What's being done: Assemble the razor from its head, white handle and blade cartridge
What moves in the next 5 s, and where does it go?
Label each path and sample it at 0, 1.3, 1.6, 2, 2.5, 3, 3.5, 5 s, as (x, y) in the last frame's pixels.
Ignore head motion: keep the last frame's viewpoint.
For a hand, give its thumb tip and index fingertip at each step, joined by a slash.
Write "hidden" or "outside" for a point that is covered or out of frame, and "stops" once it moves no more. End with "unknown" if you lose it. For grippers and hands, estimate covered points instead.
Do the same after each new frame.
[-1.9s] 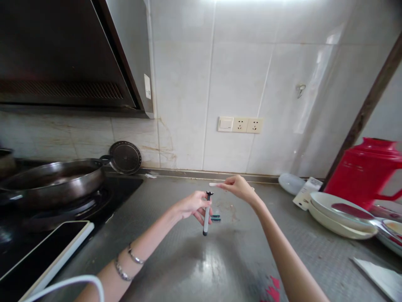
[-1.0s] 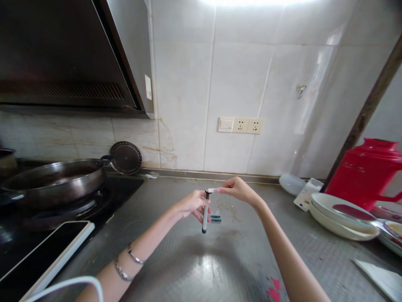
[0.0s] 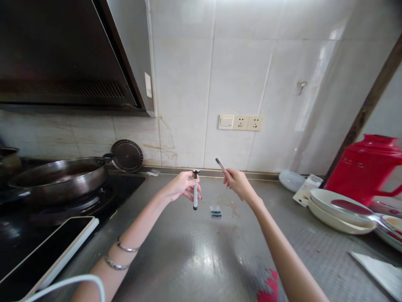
white and black razor handle: (195, 191) (201, 198) (206, 199) (207, 200) (207, 201) (207, 201) (206, 201) (205, 196)
white toothbrush: (227, 174) (209, 232) stops
green blade cartridge: (215, 212) (215, 212) (215, 212) (216, 212) (216, 212) (216, 212) (216, 211) (214, 186)
left hand: (203, 181)/(199, 182) (210, 189)/(206, 190) (212, 193)/(210, 193) (212, 193)/(211, 193) (213, 194)/(211, 193) (212, 194)/(211, 193) (211, 193)/(210, 193) (210, 186)/(208, 186)
right hand: (225, 172)/(225, 183) (220, 200)/(221, 204) (221, 207)/(218, 208) (219, 210)/(216, 211) (219, 211)/(216, 212) (219, 211)/(216, 212) (220, 209)/(216, 212) (220, 189)/(213, 187)

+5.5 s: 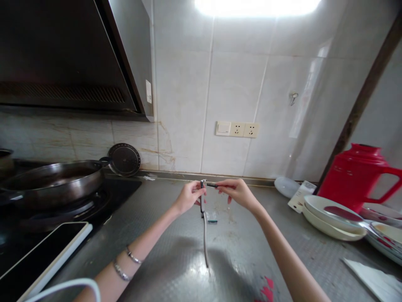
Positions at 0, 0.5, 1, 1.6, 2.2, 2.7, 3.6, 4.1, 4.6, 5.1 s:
white and black razor handle: (202, 200) (205, 200) (206, 200) (205, 200) (205, 201) (206, 203) (204, 194) (198, 197) (199, 224) (198, 228)
green blade cartridge: (212, 185) (211, 181) (208, 183) (207, 183) (207, 185) (207, 186) (200, 177) (197, 176) (196, 208) (196, 212)
left hand: (207, 190)/(205, 189) (214, 199)/(207, 195) (214, 198)/(207, 196) (213, 198)/(206, 197) (213, 198)/(205, 199) (213, 198)/(204, 200) (205, 181)/(209, 184) (200, 183)/(206, 188) (182, 188)/(180, 198) (181, 191)/(179, 200)
right hand: (219, 189)/(213, 185) (218, 185)/(213, 182) (216, 187)/(210, 183) (215, 188)/(209, 184) (214, 189)/(209, 186) (214, 191)/(209, 189) (213, 189)/(213, 196) (200, 199)/(203, 207) (200, 226)/(203, 231) (198, 228)/(200, 230)

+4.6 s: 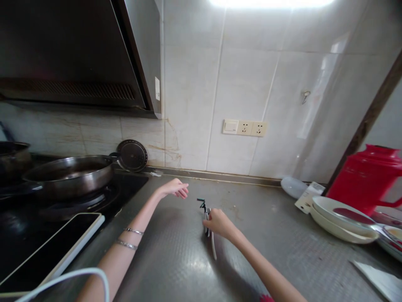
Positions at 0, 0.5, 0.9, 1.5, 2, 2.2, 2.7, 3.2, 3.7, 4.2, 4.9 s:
green blade cartridge: (200, 200) (200, 200) (200, 200) (201, 200) (202, 198) (207, 197) (215, 200) (219, 211) (218, 213) (218, 214) hidden
left hand: (190, 184)/(188, 194) (189, 187)/(186, 196) (192, 192)/(191, 195) (199, 200)/(198, 200) (200, 199)/(200, 200) (204, 198)/(205, 198) (212, 202)/(213, 199) (206, 199)/(205, 197) (206, 200)/(206, 199) (206, 200)/(206, 199) (204, 191)/(204, 194)
right hand: (207, 222)/(210, 227) (204, 224)/(207, 226) (215, 208)/(218, 217) (227, 196)/(227, 204) (224, 195)/(223, 201) (221, 197)/(219, 196) (221, 202)/(220, 202) (225, 213)/(223, 212) (225, 214)/(223, 213) (224, 214)/(222, 214) (212, 214)/(218, 224)

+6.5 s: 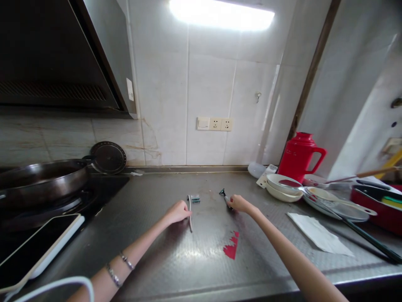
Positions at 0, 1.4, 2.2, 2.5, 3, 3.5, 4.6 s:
white toothbrush: (190, 213) (215, 203) (238, 204) stops
green blade cartridge: (195, 199) (195, 199) (195, 199) (196, 199) (196, 198) (212, 200) (243, 201)
clear plastic cartridge case: (195, 199) (195, 199) (195, 198) (196, 198) (195, 197) (211, 200) (242, 202)
left hand: (190, 213)/(185, 218) (215, 207)/(213, 209) (193, 203)/(192, 191) (193, 203)/(194, 191) (193, 203)/(194, 193) (209, 206)/(210, 191) (190, 198)/(189, 192)
right hand: (229, 203)/(231, 208) (215, 199)/(219, 208) (238, 202)/(242, 206) (236, 202)/(240, 205) (235, 199)/(241, 204) (224, 209)/(217, 193) (248, 207)/(242, 197)

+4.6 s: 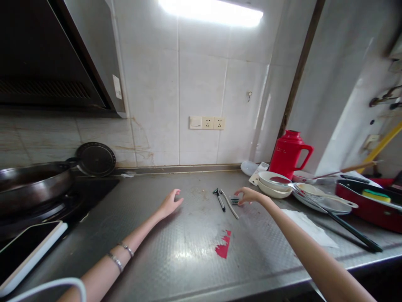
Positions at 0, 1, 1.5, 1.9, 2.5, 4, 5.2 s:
white toothbrush: (229, 204) (229, 204) (226, 204) (225, 204) (220, 205) stops
left hand: (182, 199)/(181, 193) (175, 200)/(175, 196) (175, 202)/(176, 198) (175, 202)/(177, 199) (169, 199)/(168, 204) (170, 205)/(170, 208) (169, 205)/(170, 208)
right hand: (240, 205)/(235, 196) (229, 205)/(233, 212) (229, 205)/(230, 210) (228, 205)/(230, 208) (202, 201)/(204, 205) (192, 203)/(194, 208) (211, 192)/(215, 198)

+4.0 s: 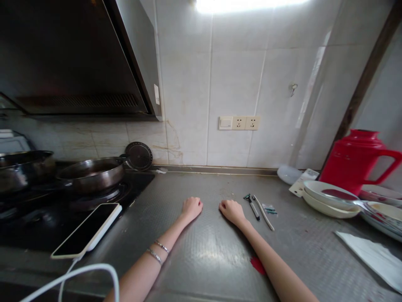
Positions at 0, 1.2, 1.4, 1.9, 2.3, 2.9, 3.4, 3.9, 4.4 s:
white and black razor handle: (254, 209) (254, 209) (254, 209) (253, 207) (253, 207) (226, 198) (216, 203) (201, 204) (203, 203)
green blade cartridge: (247, 196) (247, 196) (247, 196) (247, 196) (247, 196) (220, 186) (211, 191) (200, 191) (202, 191)
left hand: (200, 203)/(199, 206) (199, 203)/(199, 206) (200, 202)/(199, 206) (199, 202)/(199, 206) (200, 202)/(199, 206) (217, 195)/(212, 204) (216, 199)/(213, 207) (203, 198)/(202, 200) (205, 198)/(202, 200)
right hand: (222, 205)/(223, 210) (243, 197)/(247, 203) (253, 205)/(256, 211) (257, 212)/(257, 213) (257, 212)/(257, 215) (229, 205)/(231, 207) (218, 209)/(221, 210) (243, 210)/(248, 217) (266, 216)/(270, 221)

